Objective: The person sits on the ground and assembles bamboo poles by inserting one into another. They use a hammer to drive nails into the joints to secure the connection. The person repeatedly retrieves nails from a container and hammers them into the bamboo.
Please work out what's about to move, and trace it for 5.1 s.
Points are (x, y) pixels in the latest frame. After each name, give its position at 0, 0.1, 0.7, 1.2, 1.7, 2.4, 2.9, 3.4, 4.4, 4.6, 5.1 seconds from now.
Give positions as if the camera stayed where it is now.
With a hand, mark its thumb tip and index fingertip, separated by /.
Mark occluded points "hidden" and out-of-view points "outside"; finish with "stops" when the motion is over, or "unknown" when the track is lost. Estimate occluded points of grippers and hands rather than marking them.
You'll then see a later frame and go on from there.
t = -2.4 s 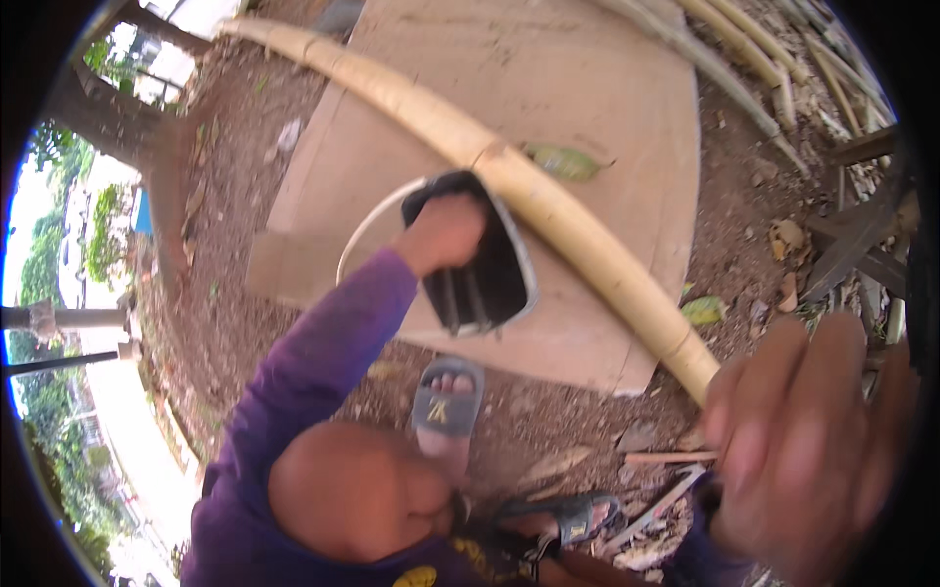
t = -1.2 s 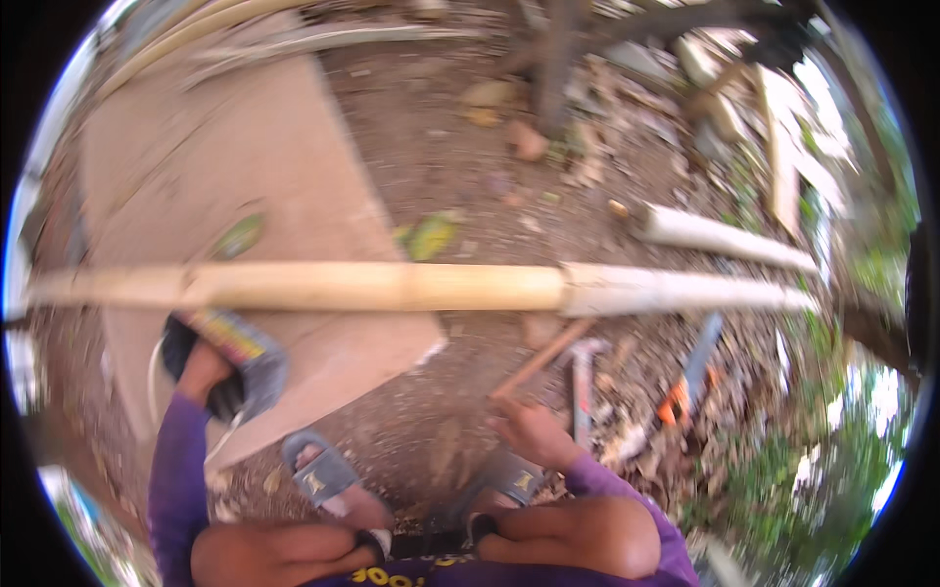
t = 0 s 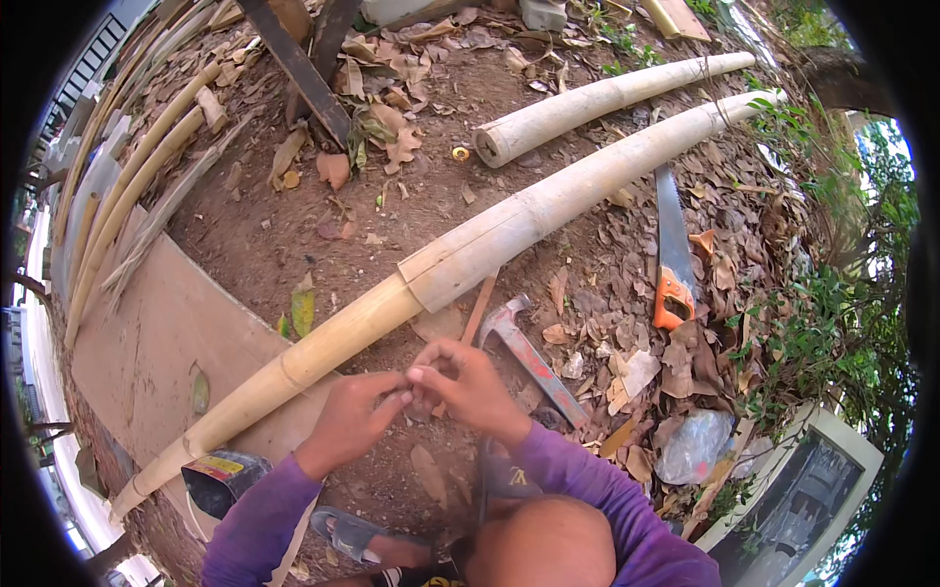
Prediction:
red claw hammer: (532, 360) (532, 360) (526, 350) (543, 339) (542, 355) (560, 349) (565, 342) (633, 216) (556, 140) (536, 179) (591, 235)
long joined bamboo pole: (404, 293) (404, 293) (404, 293) (404, 293) (404, 293) (404, 293) (404, 293) (404, 293) (404, 293) (404, 293) (451, 280)
metal nail: (410, 386) hidden hidden hidden (392, 274) (438, 201) (470, 189) (470, 188) (470, 198) (468, 190) (481, 217)
left hand: (405, 393)/(405, 387) (388, 348)/(385, 346) (356, 306)/(354, 304) (352, 303)/(350, 300) (379, 271)/(378, 273) (440, 210)/(442, 212) (486, 204)/(478, 213) (496, 210)/(489, 212) (502, 214)/(497, 220) (499, 212)/(495, 219) (488, 294)/(448, 246)
right hand: (414, 368)/(419, 367) (459, 349)/(473, 332) (536, 384)/(555, 368) (534, 384)/(542, 367) (524, 398)/(531, 374) (537, 392)/(540, 389) (542, 388)/(549, 382) (614, 294)/(616, 283) (615, 236)/(588, 142) (603, 253)/(571, 173) (620, 314)/(624, 236)

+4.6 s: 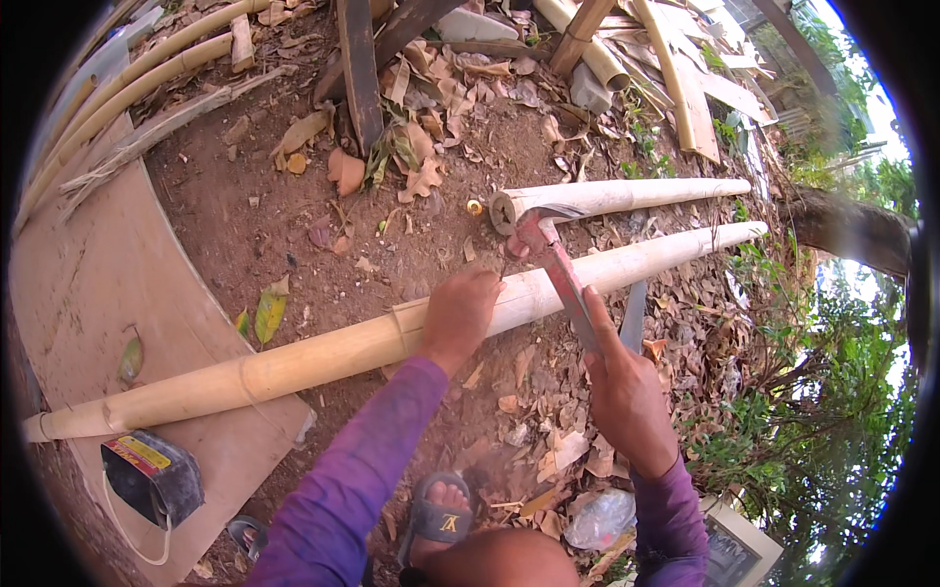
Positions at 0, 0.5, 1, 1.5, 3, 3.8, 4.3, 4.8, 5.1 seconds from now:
red claw hammer: (566, 282) (589, 341) (579, 339) (584, 333) (568, 321) (818, 333) (741, 307) (635, 312) (594, 327)
long joined bamboo pole: (404, 330) (422, 328) (425, 334) (425, 334) (421, 333) stops
metal nail: (502, 270) (501, 307) stops
left hand: (502, 285)/(494, 288) (461, 354)/(436, 295) (461, 356)/(442, 307) (461, 347)/(441, 304) (464, 353)/(439, 309) (464, 352)/(439, 306) (464, 348)/(439, 300) stops
right hand: (598, 363)/(599, 290) (592, 413)/(616, 351) (580, 425)/(605, 364) (587, 416)/(617, 351) (585, 405)/(606, 339) (697, 416)/(693, 397) (689, 414)/(693, 395) (624, 403)/(638, 384) (599, 382)/(607, 375)

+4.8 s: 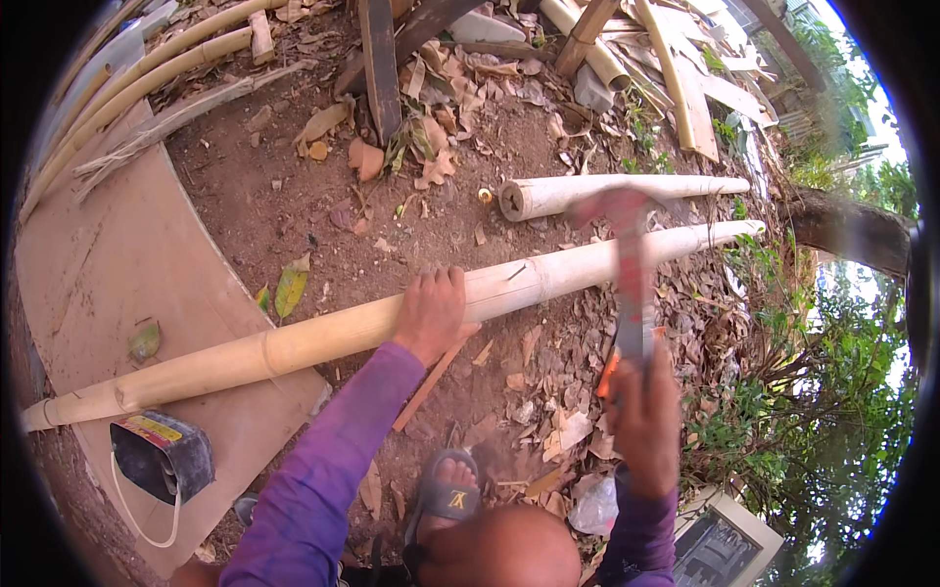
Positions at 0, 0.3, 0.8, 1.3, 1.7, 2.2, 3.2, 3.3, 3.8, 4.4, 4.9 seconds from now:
red claw hammer: (634, 282) (597, 296) (838, 339) (832, 349) (554, 302) (547, 314) (691, 286) (555, 305) (569, 387) (520, 433) (502, 428)
long joined bamboo pole: (433, 305) (433, 308) (433, 307) (431, 307) (429, 306) (429, 306) (428, 307) (428, 306) (425, 295) (404, 313) (393, 312)
left hand: (475, 329)/(450, 281) (475, 329)/(448, 278) (474, 326)/(450, 279) (472, 327)/(449, 280) (474, 323)/(449, 275) (474, 324)/(449, 277) (476, 325)/(449, 270) (475, 326)/(448, 271) (471, 307)/(437, 274) (461, 281)/(433, 289) (429, 342)/(416, 269)
right hand: (627, 364)/(639, 349) (603, 347)/(610, 342) (736, 365)/(723, 346) (756, 381)/(755, 350) (557, 360)/(567, 354) (552, 373)/(558, 367) (602, 364)/(613, 346) (561, 366)/(575, 349) (545, 438)/(556, 428) (513, 475)/(530, 461) (490, 471)/(515, 457)

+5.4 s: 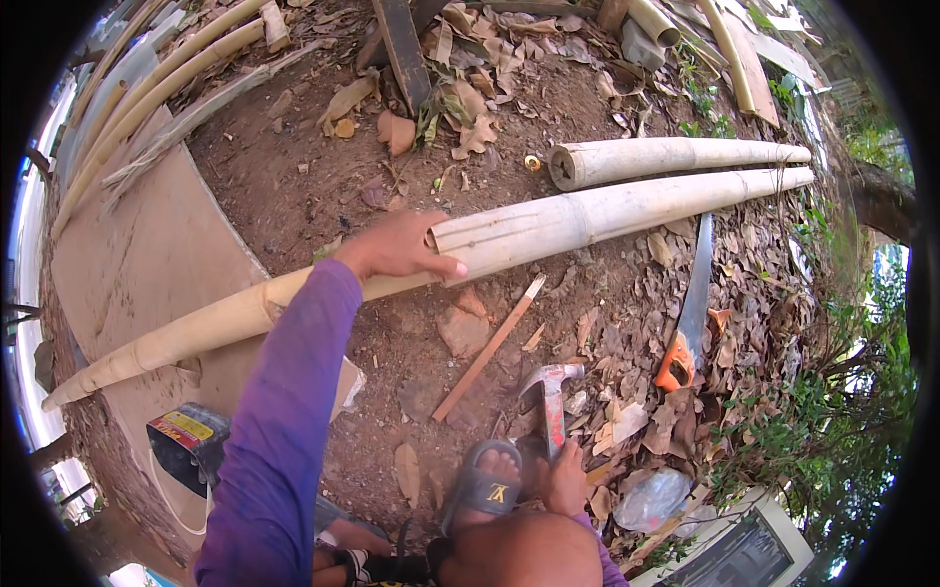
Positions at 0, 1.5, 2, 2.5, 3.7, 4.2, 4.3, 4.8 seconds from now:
long joined bamboo pole: (438, 255) (430, 243) (432, 243) (434, 237) (415, 242) (415, 239) (424, 239) (426, 232)
left hand: (458, 272)/(447, 241) (470, 281)/(432, 195) (464, 269)/(434, 209) (468, 266)/(434, 211) (300, 264)/(288, 205) (290, 271)/(276, 215) (288, 273)/(275, 216) (299, 287)/(284, 238)
right hand: (539, 462)/(566, 444) (494, 247)/(472, 189) (492, 243)/(472, 189) (483, 186)/(490, 168) outside/(182, 585) outside outside outside

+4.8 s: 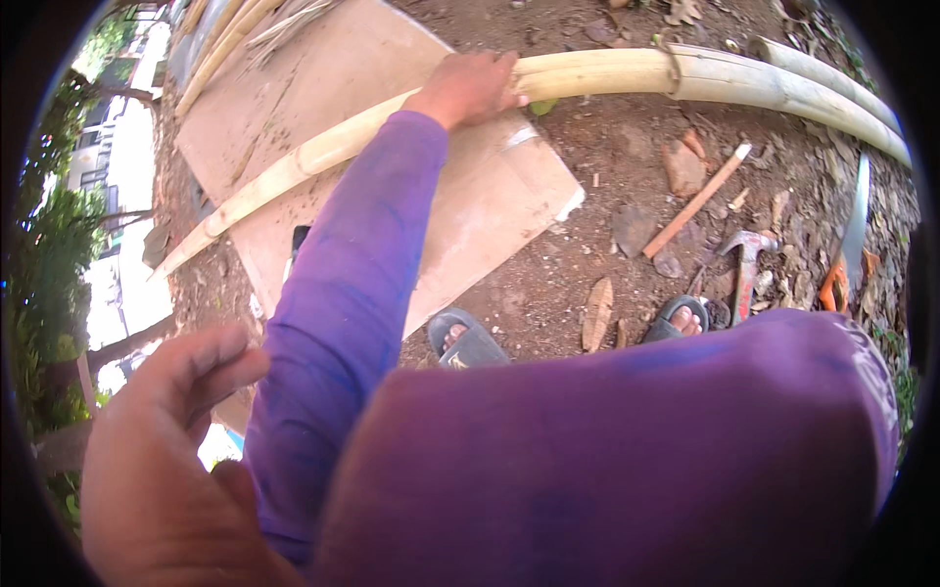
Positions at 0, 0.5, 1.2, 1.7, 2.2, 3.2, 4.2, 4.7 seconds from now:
long joined bamboo pole: (654, 70) (649, 66) (660, 74) (656, 77) (655, 78) (635, 75) (615, 73) (628, 71)
left hand: (518, 99)/(502, 57) (502, 97)/(499, 52) (512, 113)/(505, 57) (515, 117)/(504, 59) (512, 118)/(501, 63) (550, 109)/(531, 61) (555, 89)/(540, 54) (551, 90)/(533, 59)
right hand: (324, 459)/(317, 428) (302, 372)/(299, 347) (724, 50)/(719, 12) (697, 67)/(696, 58) (689, 66)/(689, 53) (732, 106)/(718, 45) (744, 105)/(727, 40) (743, 108)/(725, 37)

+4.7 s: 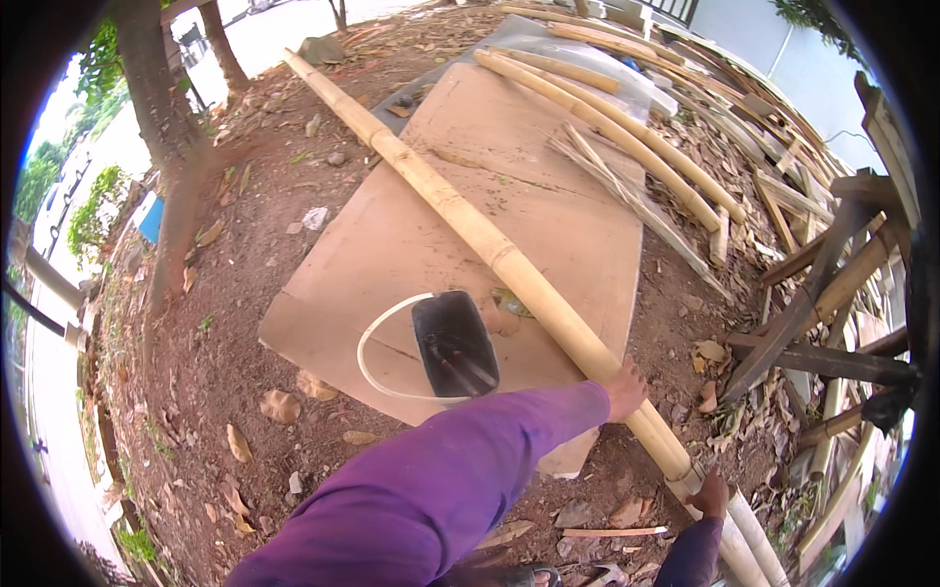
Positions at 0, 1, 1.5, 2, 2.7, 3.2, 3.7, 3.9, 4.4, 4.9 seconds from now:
long joined bamboo pole: (658, 437) (657, 450) (666, 460) (667, 458) (668, 462) (666, 460) (667, 460) (668, 459) (652, 439) (650, 432)
left hand: (623, 407)/(638, 384) (609, 412)/(630, 386) (591, 398)/(625, 370) (590, 396)/(626, 369) (591, 396)/(626, 371) (591, 397)/(627, 372) (593, 399)/(628, 374) (593, 399)/(627, 374) (608, 410)/(632, 385) (615, 409)/(634, 385)
right hand: (682, 507)/(720, 467) (676, 501)/(702, 476) (685, 462)/(689, 459) (683, 465)/(691, 462) (686, 464)/(692, 461) (685, 463)/(690, 460) (688, 466)/(693, 463) (686, 465)/(692, 461) (676, 502)/(703, 468) (677, 502)/(708, 468)

